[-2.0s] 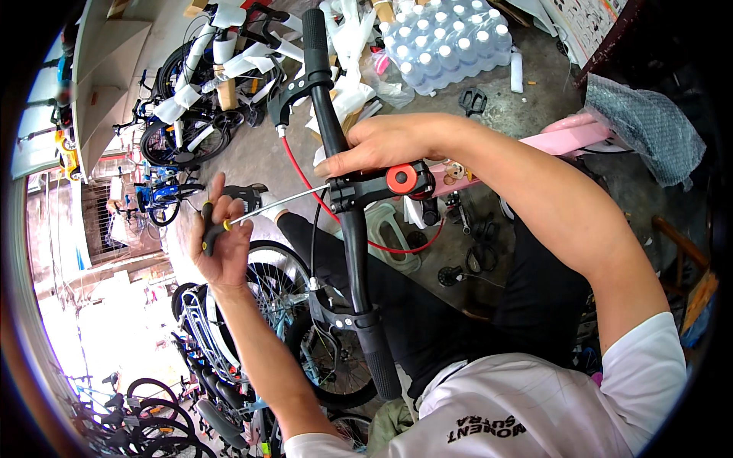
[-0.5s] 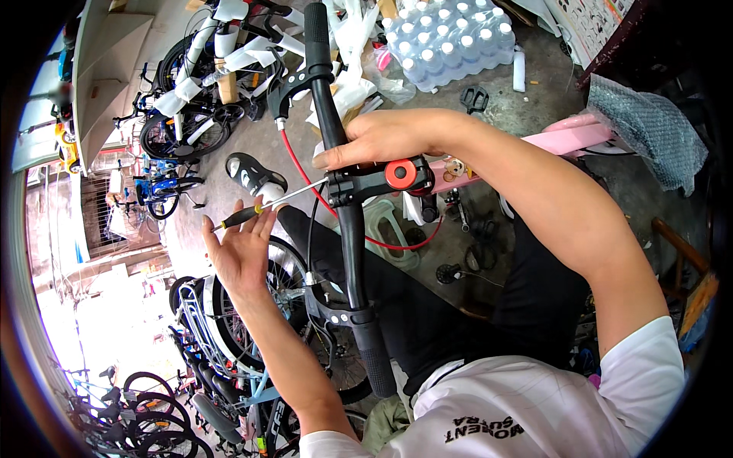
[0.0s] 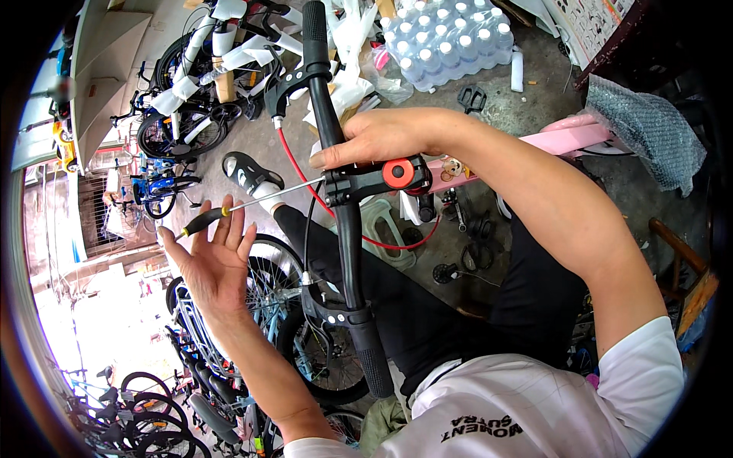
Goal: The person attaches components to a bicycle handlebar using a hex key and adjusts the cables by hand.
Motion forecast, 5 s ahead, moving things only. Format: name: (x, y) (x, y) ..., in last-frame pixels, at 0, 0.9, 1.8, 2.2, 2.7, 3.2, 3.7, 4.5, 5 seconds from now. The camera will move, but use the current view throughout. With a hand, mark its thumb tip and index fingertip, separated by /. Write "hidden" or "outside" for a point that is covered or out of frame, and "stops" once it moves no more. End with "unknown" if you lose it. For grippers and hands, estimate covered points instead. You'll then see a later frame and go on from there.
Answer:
T-handle hex key with black and yellow grip: (238, 207) (240, 202) (253, 202) (238, 220) (248, 221) (242, 223) (258, 228) (256, 222) (258, 220)
left hand: (164, 228)/(213, 202) (198, 182)/(221, 194) (228, 181)/(239, 199) (213, 198)/(225, 217) (223, 197)/(234, 217) (215, 199)/(229, 219) (242, 214)/(243, 243) (243, 199)/(247, 225) (233, 194)/(243, 215)
right hand: (310, 166)/(342, 177) (310, 167)/(347, 178) (322, 173)/(354, 178) stops

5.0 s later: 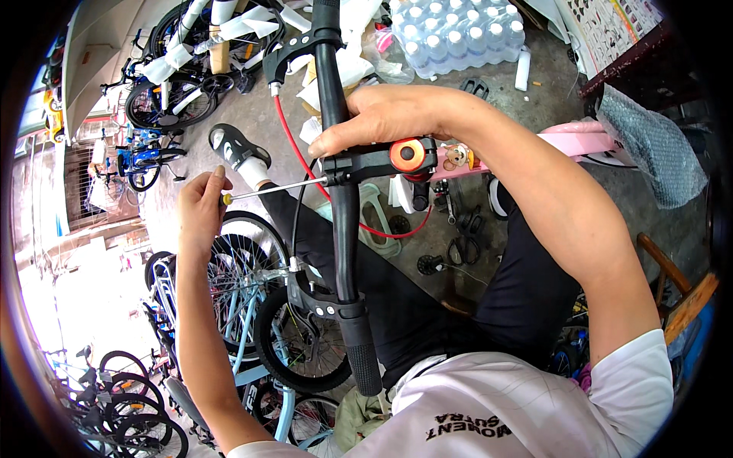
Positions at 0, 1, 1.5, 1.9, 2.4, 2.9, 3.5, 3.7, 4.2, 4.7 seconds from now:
T-handle hex key with black and yellow grip: (243, 196) (253, 182) (239, 177) (250, 185) (252, 183) (261, 202) (262, 178) (247, 196) (264, 184) (265, 175)
pink bicycle with black handlebar: (369, 163) (379, 156) (373, 154) (376, 147) (374, 147) (371, 146) (376, 143) (371, 150) (360, 156) (358, 163)
left hand: (219, 167)/(227, 190) (203, 170)/(219, 166) (201, 174)/(215, 183) (207, 183)/(211, 187) (214, 177)/(210, 183) (202, 190)/(199, 188) (225, 193)/(210, 187) (227, 216)/(208, 197) (210, 202)/(231, 180) (212, 178)/(221, 182)
right hand: (319, 154)/(347, 158) (335, 142)/(374, 134) (397, 173)/(341, 130) (379, 157)/(342, 118) (377, 158)/(341, 116) (369, 178)/(342, 109) (376, 156)/(342, 108) (379, 160)/(341, 116) (357, 174)/(334, 127) (349, 179)/(332, 133)

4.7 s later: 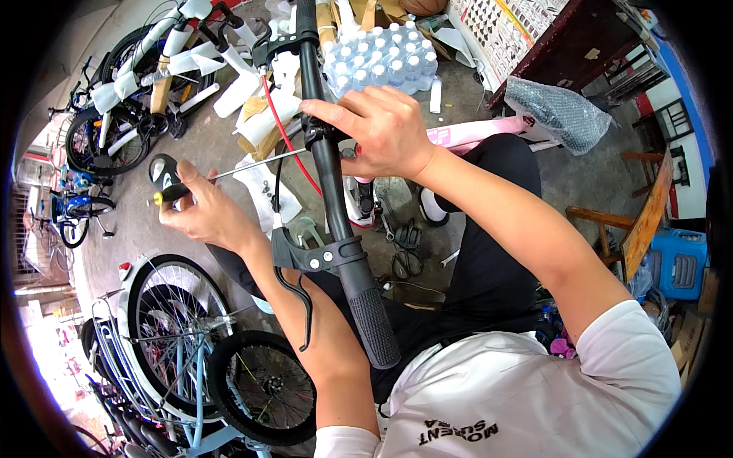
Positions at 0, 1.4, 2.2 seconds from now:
T-handle hex key with black and yellow grip: (225, 174) (220, 186) (210, 177)
left hand: (176, 167)/(176, 185) (180, 187)/(173, 179) (157, 194)/(175, 155)

